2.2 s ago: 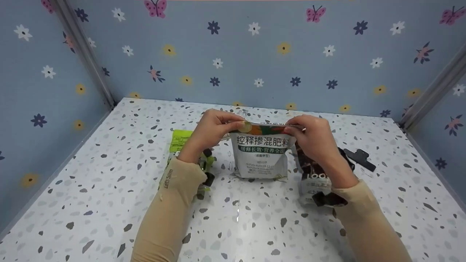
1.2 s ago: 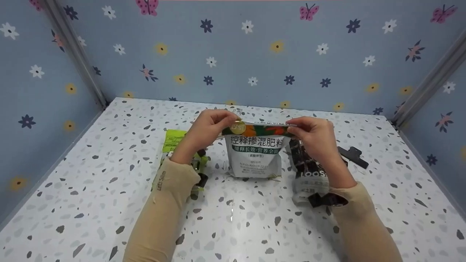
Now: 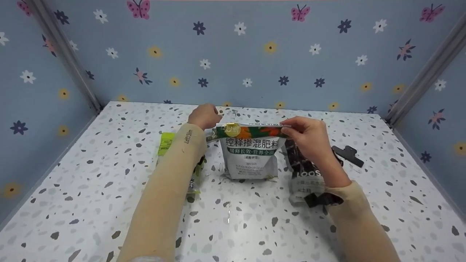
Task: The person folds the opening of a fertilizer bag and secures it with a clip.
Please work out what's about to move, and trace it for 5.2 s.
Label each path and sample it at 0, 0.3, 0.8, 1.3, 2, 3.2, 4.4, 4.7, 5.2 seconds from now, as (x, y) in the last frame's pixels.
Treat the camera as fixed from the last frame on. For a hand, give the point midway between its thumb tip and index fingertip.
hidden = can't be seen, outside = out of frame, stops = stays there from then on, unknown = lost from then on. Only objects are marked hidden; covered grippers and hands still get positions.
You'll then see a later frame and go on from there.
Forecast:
long silver metal clip: (211, 136) hidden hidden hidden (225, 120) (242, 110) (260, 121) (259, 126) (258, 126)
left hand: (214, 115) (208, 125) (212, 126) (214, 124) (221, 120) (234, 100) (255, 109) (254, 115) (255, 116)

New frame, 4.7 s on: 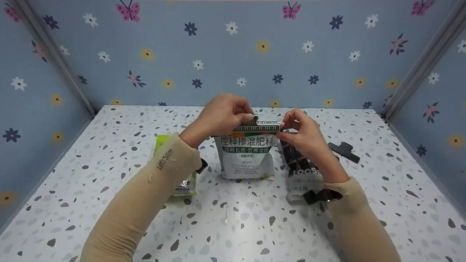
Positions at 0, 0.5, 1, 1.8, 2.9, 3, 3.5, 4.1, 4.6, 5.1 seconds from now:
white fertilizer bag with green band: (245, 151) (244, 153) (243, 153) (241, 151) (237, 151) (236, 151) (235, 156) (235, 167) stops
long silver metal clip: (252, 126) (250, 126) (248, 127) (246, 123) (243, 120) (243, 120) (242, 123) (240, 135) (239, 139) (238, 141)
left hand: (248, 115) (248, 116) (242, 118) (215, 130) (216, 140) (217, 140) (217, 143) (218, 152) stops
right hand: (276, 127) (275, 128) (274, 129) (270, 125) (261, 133) (261, 133) (262, 139) (262, 156) stops

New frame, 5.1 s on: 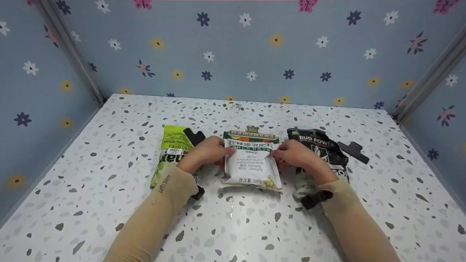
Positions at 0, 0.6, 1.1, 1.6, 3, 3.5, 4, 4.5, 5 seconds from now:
black Bud Power fertilizer bag: (320, 162) (320, 162) (320, 162) (320, 162) (322, 164) (324, 164) (325, 162) (328, 155) (331, 146)
left hand: (227, 149) (220, 133) (251, 130) (275, 127) (290, 119) (292, 119) (294, 117) (299, 110) (307, 104)
right hand: (267, 153) (272, 143) (292, 134) (333, 140) (338, 145) (342, 146) (345, 146) (351, 142) (358, 137)

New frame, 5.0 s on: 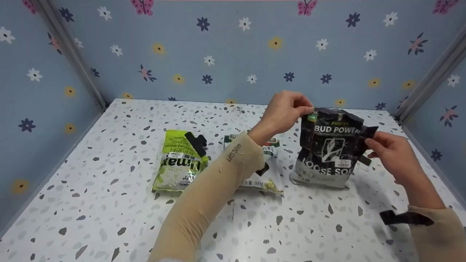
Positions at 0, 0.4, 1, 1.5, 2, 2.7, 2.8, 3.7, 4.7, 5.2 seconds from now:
black Bud Power fertilizer bag: (330, 149) (328, 151) (327, 151) (327, 151) (327, 153) (326, 154) stops
left hand: (307, 107) (305, 111) (308, 112) (325, 112) (335, 117) (334, 115) (334, 116) (334, 117) (328, 124) (327, 125)
right hand: (359, 139) (358, 142) (356, 141) (346, 128) (336, 120) (336, 124) (338, 126) (346, 141) (348, 138) (352, 136)

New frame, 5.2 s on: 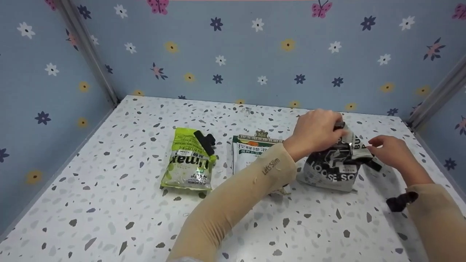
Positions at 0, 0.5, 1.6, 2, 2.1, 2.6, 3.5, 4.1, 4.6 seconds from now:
black plastic clip: (374, 164) (373, 165) (372, 164) (372, 150) (373, 148) (374, 141) (357, 142) (356, 142) (357, 138)
right hand: (363, 141) (365, 149) (362, 152) (366, 143) (369, 141) (371, 136) (354, 134) (351, 133) (347, 146)

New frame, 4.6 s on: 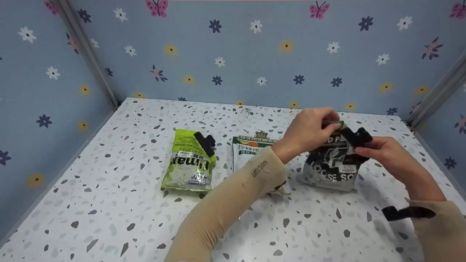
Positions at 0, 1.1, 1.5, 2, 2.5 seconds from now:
black Bud Power fertilizer bag: (333, 157) (329, 152) (328, 153) (331, 168) hidden
black plastic clip: (355, 138) (352, 134) (346, 132) (339, 145) hidden
left hand: (334, 121) (311, 136) (311, 138) (311, 153) unknown

